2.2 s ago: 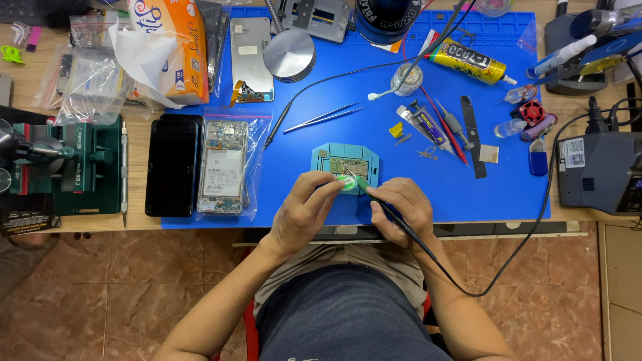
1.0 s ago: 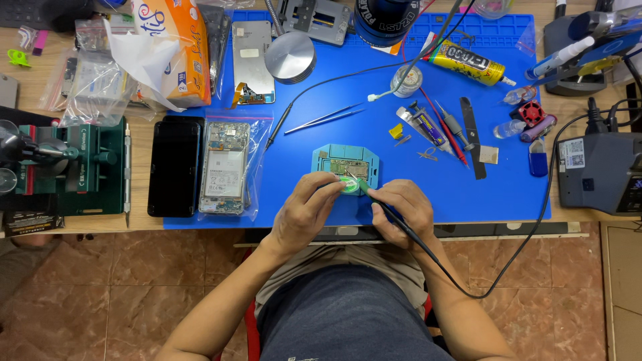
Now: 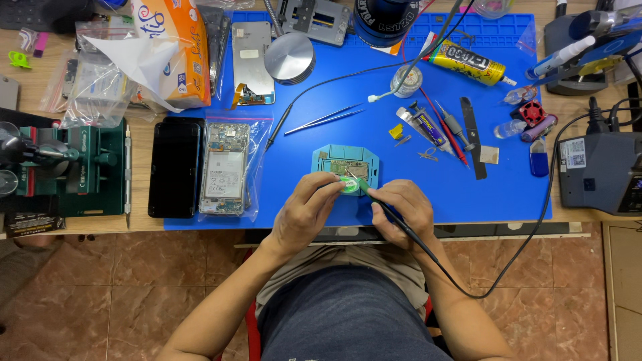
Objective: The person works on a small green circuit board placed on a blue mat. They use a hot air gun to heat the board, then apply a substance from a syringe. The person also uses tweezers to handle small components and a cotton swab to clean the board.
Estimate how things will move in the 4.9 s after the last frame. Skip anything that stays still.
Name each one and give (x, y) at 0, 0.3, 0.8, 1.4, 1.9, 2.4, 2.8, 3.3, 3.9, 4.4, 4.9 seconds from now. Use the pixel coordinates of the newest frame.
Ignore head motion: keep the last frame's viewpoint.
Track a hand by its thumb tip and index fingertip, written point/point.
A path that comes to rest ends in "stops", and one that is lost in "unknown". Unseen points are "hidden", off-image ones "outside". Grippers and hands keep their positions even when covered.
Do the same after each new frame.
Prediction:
soldering iron with green grip: (383, 204) (383, 204) (383, 204) (384, 204) (394, 199) (409, 194) (496, 203) outside outside outside outside
green desoldering wick spool: (348, 185) (348, 184) (347, 185) (348, 184) (341, 181) (330, 173) (312, 155) (383, 162) (366, 177) (360, 178) (331, 164)
left hand: (335, 192)/(344, 183) (335, 192)/(344, 183) (334, 191)/(344, 182) (335, 192)/(343, 182) (331, 191)/(337, 182) (319, 181)/(322, 172) (304, 168)/(304, 147) (371, 177)/(377, 163) (359, 189)/(360, 176) (356, 192)/(356, 180) (333, 175)/(328, 159)
right hand: (374, 202)/(369, 192) (373, 202)/(368, 193) (373, 202)/(368, 192) (374, 203)/(368, 194) (391, 198)/(383, 186) (407, 187)/(399, 179) (509, 191)/(479, 191) outside outside outside (420, 134)/(421, 134)

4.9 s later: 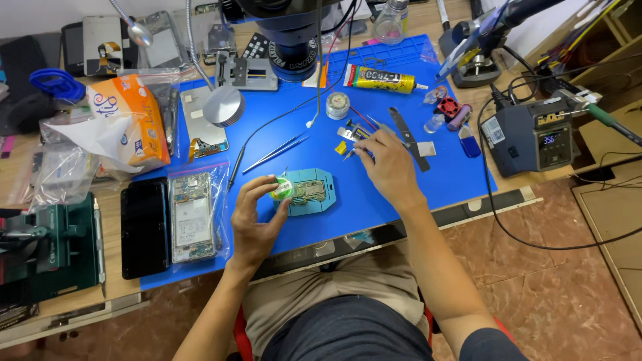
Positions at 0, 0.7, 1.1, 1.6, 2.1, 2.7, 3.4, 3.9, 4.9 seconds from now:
green desoldering wick spool: (281, 189) (273, 185) (270, 182) (264, 182) (274, 183) (274, 182) (277, 182) (285, 185) (288, 184)
flat silver metal pry tool: (349, 135) (361, 140) (358, 142) (356, 148) (306, 175) (292, 174) stops
small scalpel blade: (375, 165) (375, 165) (375, 165) (375, 165) (375, 165) (376, 164) (376, 164) (349, 157) (300, 173)
left hand: (287, 198)/(277, 185) (280, 196)/(268, 178) (274, 191)/(269, 182) (272, 192)/(261, 176) (279, 194)/(273, 184) (277, 192)/(274, 184) (278, 192)/(274, 183) (286, 194)/(288, 185) (290, 189)/(290, 183)
right hand: (356, 147)/(358, 147) (360, 139)/(365, 137) (358, 145)/(364, 144) (357, 148)/(354, 140) (306, 166)/(306, 166) (351, 147)/(350, 146) (374, 165)/(379, 165) (351, 165)/(346, 154) (304, 175)/(301, 173)

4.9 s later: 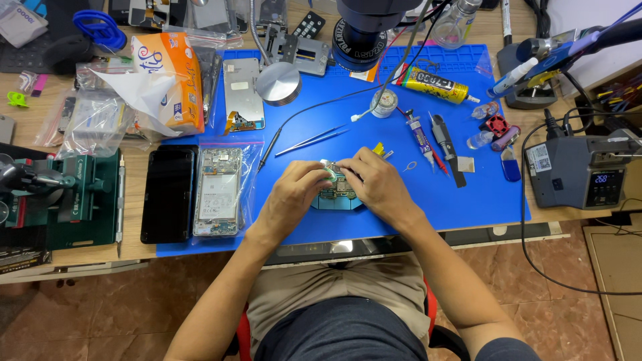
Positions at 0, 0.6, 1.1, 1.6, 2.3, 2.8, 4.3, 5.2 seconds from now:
green desoldering wick spool: (328, 175) (329, 175) (330, 174) (333, 176) (309, 175) hidden (313, 171) (313, 172)
left hand: (329, 181)/(330, 175) (324, 180)/(327, 173) (321, 178)/(328, 174) (322, 186)/(328, 169) (310, 180)/(313, 174) (327, 182)/(326, 174) stops
right hand: (344, 169)/(340, 166) (344, 173)/(341, 170) stops

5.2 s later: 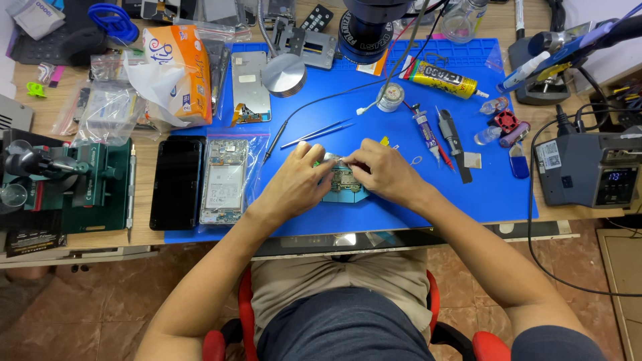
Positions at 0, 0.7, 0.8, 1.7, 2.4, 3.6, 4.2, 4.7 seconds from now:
green desoldering wick spool: (317, 164) (319, 166) (319, 166) (311, 164) (314, 178) (325, 193) (331, 210) (330, 203)
small scalpel blade: (340, 159) hidden hidden (379, 137) (378, 137) (378, 137) (378, 137) hidden
purple flux syringe: (425, 129) (425, 129) (425, 129) (425, 129) (425, 129) (419, 124) (429, 136) (366, 149)
left hand: (332, 174)/(332, 167) (332, 174)/(332, 166) (333, 173)/(332, 166) (315, 168)/(316, 160) (315, 181)/(321, 173) (327, 198)/(331, 187) (317, 213)/(334, 205) (314, 205)/(330, 197)
right hand: (354, 166)/(349, 166) (352, 168)/(351, 170) (354, 167)/(352, 170) (391, 137)/(389, 133) (342, 164)/(337, 165) (413, 125)/(422, 116) (451, 133)/(449, 111) (400, 124)/(382, 159)

